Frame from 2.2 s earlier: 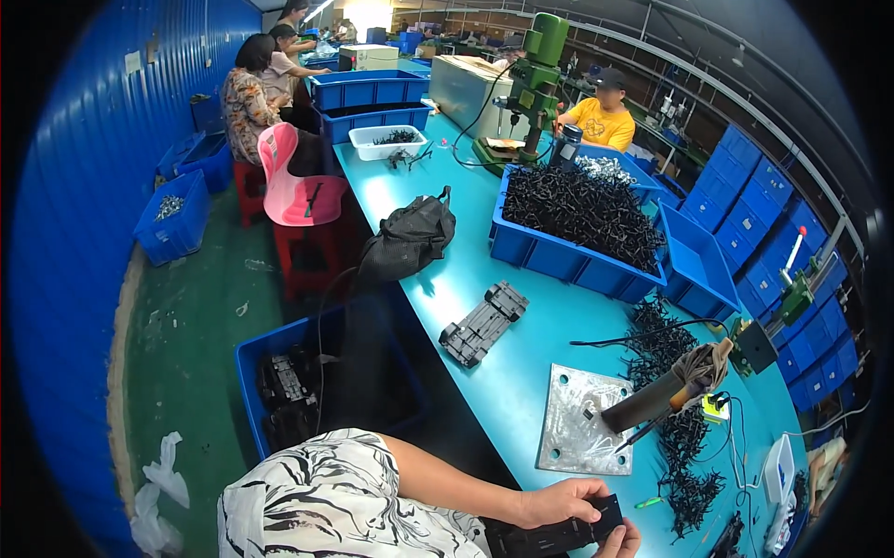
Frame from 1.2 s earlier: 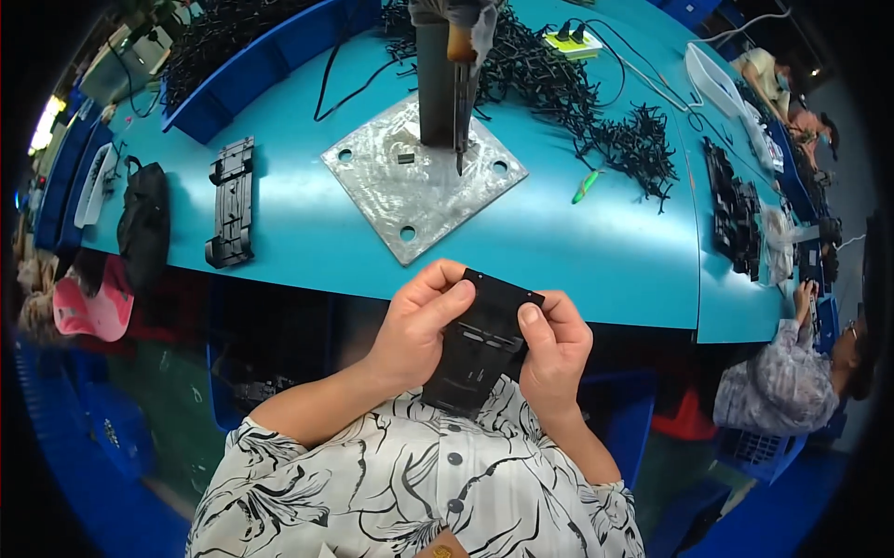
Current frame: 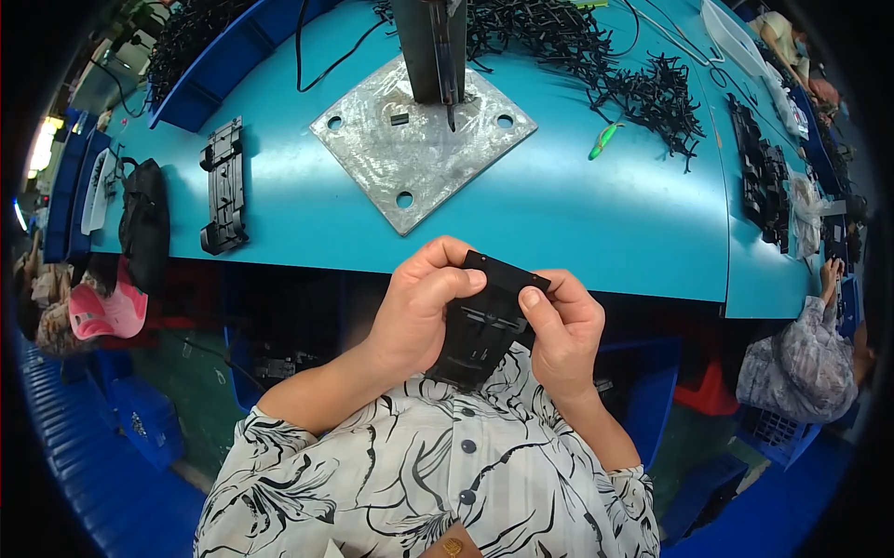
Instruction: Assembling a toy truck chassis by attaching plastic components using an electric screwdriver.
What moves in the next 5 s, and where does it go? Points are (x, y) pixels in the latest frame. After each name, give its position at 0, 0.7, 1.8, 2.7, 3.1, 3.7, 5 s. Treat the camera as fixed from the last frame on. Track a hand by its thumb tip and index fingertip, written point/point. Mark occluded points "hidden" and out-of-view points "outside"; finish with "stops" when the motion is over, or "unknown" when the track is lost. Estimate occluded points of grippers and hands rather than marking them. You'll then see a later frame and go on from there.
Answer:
black plastic toy truck chassis: (483, 321) (493, 282) (505, 287) (470, 250) (464, 242) (458, 244) (454, 246)
left hand: (476, 276)/(481, 264) (493, 243)/(489, 234) (478, 216)/(488, 205) (445, 149)/(459, 158) (437, 132)/(453, 144) (431, 126)/(455, 139) (427, 123)/(454, 137)
right hand: (531, 293)/(520, 283) (536, 257)/(545, 245) (560, 234)/(545, 214) (533, 172)/(518, 172) (529, 157)/(513, 163) (529, 152)/(513, 163) (531, 141)/(515, 156)

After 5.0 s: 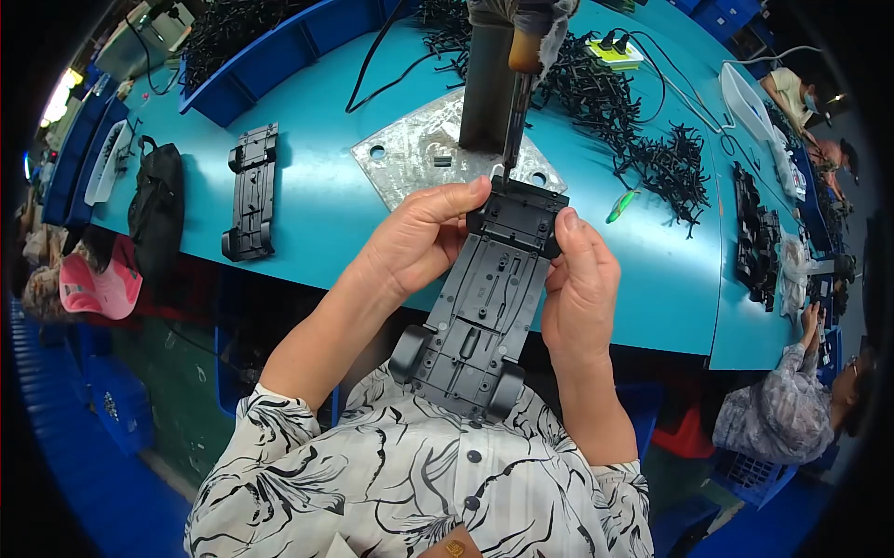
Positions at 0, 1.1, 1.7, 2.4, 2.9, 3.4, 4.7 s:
black plastic toy truck chassis: (489, 294) (473, 283) stops
left hand: (479, 177)/(498, 192) (447, 177)/(463, 184) (440, 175)/(461, 183) (441, 174)/(461, 183) (441, 172)/(461, 182) (441, 175)/(453, 187) (452, 191)/(458, 196)
right hand: (571, 210)/(553, 221) (538, 202)/(508, 208) (540, 197)/(510, 214) (539, 192)/(513, 215) (538, 197)/(512, 213) (535, 202)/(511, 215) (532, 210)/(516, 214)

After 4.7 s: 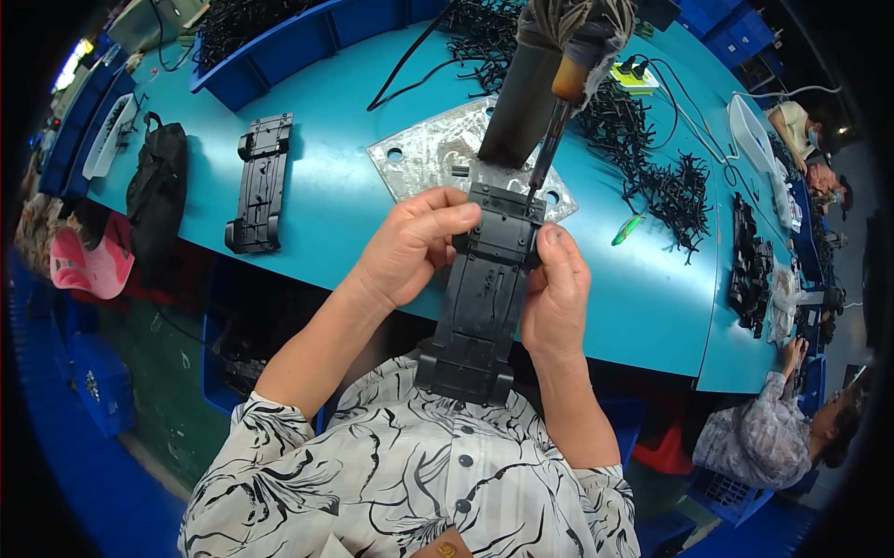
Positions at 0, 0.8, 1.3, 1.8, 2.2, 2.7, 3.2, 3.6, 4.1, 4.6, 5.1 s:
black plastic toy truck chassis: (485, 296) (453, 325) (270, 152) (271, 140) (291, 126) (286, 137) stops
black plastic toy truck chassis: hidden hidden hidden (738, 284) (707, 285) (714, 305) (713, 295) (685, 285) (580, 313) (557, 298) (558, 304)
left hand: (471, 203)/(475, 208) (458, 252)/(458, 256) (263, 86)/(268, 97) (247, 97)/(239, 89) (266, 149)/(257, 128) (451, 302)/(462, 294) (509, 358)/(518, 353) (533, 348)/(541, 328) (535, 326)/(536, 307) (519, 316)/(516, 298) (516, 320)/(518, 303)
right hand: (547, 229)/(530, 232) (520, 287)/(512, 266) (652, 261)/(646, 252) (715, 283)/(730, 283) (681, 295)/(695, 290) (695, 343)/(710, 334) (718, 355)/(719, 340) (715, 358)/(712, 337) (658, 294)/(648, 286) (659, 246)/(673, 238) (697, 248)/(697, 240)

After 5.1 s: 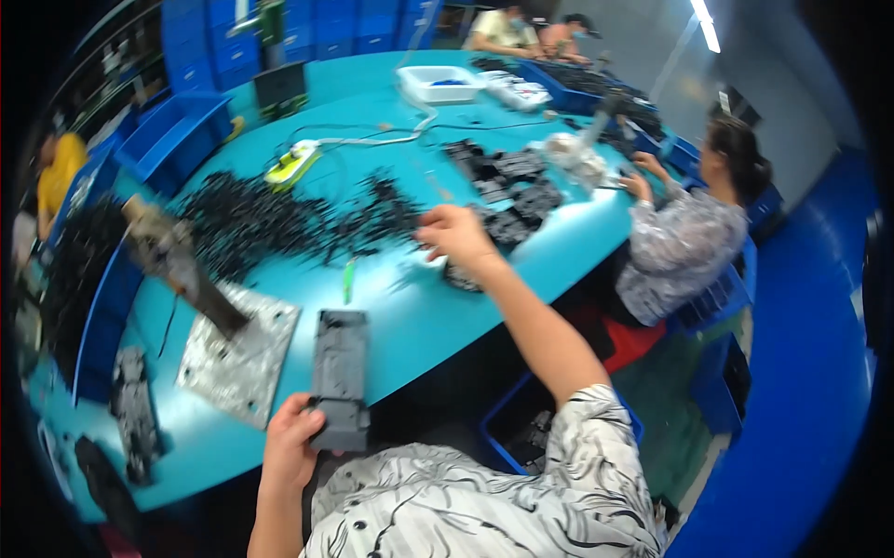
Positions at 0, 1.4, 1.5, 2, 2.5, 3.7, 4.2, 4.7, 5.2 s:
black plastic toy truck chassis: (341, 377) (342, 374) (340, 368) (346, 352) (346, 349) (348, 344) (347, 346) (340, 348) (356, 349)
small black plastic axle piece: (419, 234) (362, 283) (365, 313) (353, 388) (355, 394) (368, 399) stops
left hand: (317, 413)/(319, 399) (325, 399)/(328, 390) (328, 397)/(329, 387) (339, 387)/(344, 378) (340, 386)/(341, 382) (344, 390)/(338, 390) (347, 394)/(338, 395) (338, 389)/(333, 389) (350, 395)/(346, 392)
right hand: (417, 230)/(418, 222) (384, 287)/(367, 280) (385, 315)/(369, 307) (375, 398)/(360, 390) (376, 403)/(355, 395) (376, 383)/(383, 391) (375, 384)/(385, 393) (370, 381)/(383, 389) (364, 382)/(361, 372)

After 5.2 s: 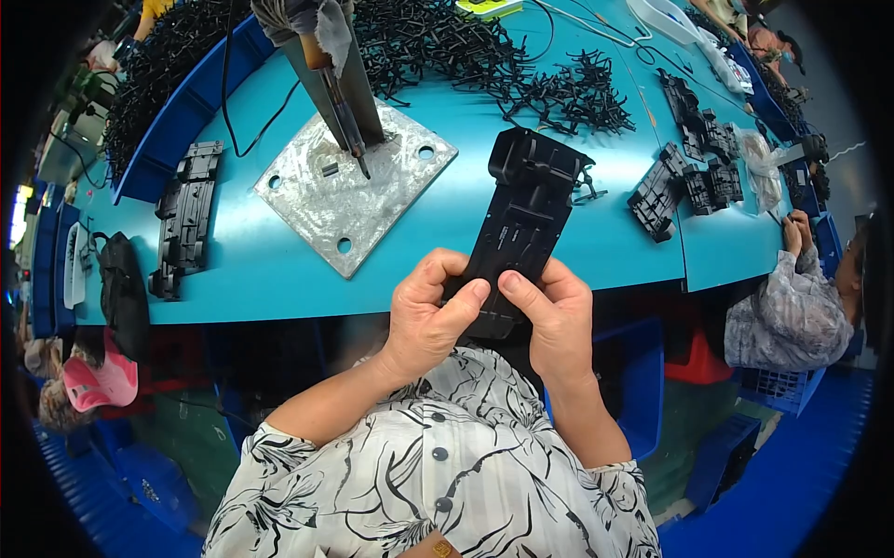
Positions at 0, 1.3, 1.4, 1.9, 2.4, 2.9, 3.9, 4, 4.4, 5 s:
black plastic toy truck chassis: (517, 234) (507, 223) (507, 223) (513, 222) (534, 215) (522, 229) (430, 194) (424, 189) (420, 181) (414, 179)
left hand: (483, 286)/(479, 279) (480, 285)/(467, 276) (479, 285)/(466, 277) (482, 288)/(470, 274) (503, 306)/(497, 258) (445, 268)/(455, 245) (354, 215)/(384, 217) (347, 207)/(377, 211) (341, 191)/(373, 196) (337, 185)/(370, 191)
right hand: (508, 278)/(507, 263) (508, 288)/(509, 298) (508, 287)/(509, 298) (505, 282)/(513, 287) (499, 285)/(509, 263) (526, 260)/(505, 254) (444, 211)/(420, 211) (438, 205)/(414, 205) (437, 195)/(413, 196) (430, 188)/(405, 194)

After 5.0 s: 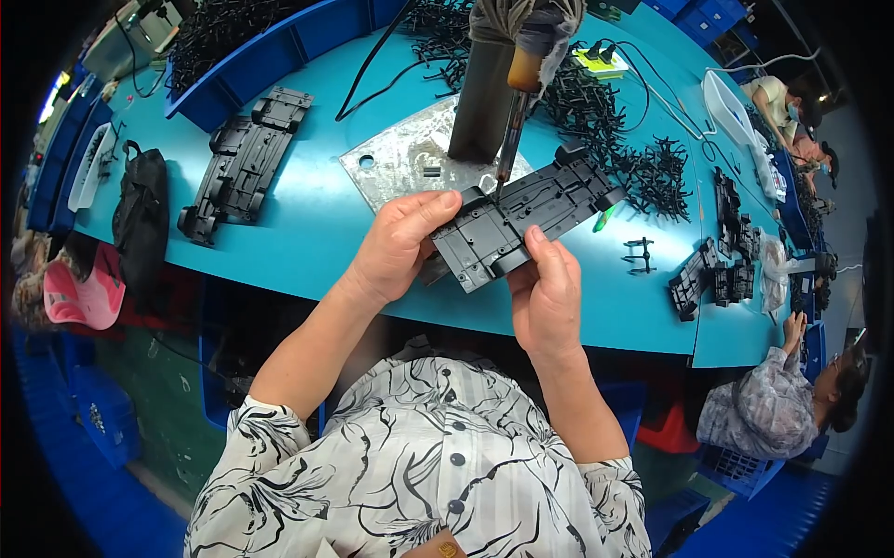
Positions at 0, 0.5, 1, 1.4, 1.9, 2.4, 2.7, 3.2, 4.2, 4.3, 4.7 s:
black plastic toy truck chassis: (525, 215) (524, 215) (525, 213) (525, 212) (527, 210) (527, 217) (527, 214) (517, 215) (510, 204) stops
right hand: (539, 228)/(510, 225) (536, 231)/(507, 232) (536, 229)/(508, 232) (535, 230)/(512, 234) (534, 228)/(513, 234) (535, 233)/(508, 229) (540, 230)/(512, 226) (534, 232)/(508, 235) (525, 218)/(501, 220) stops

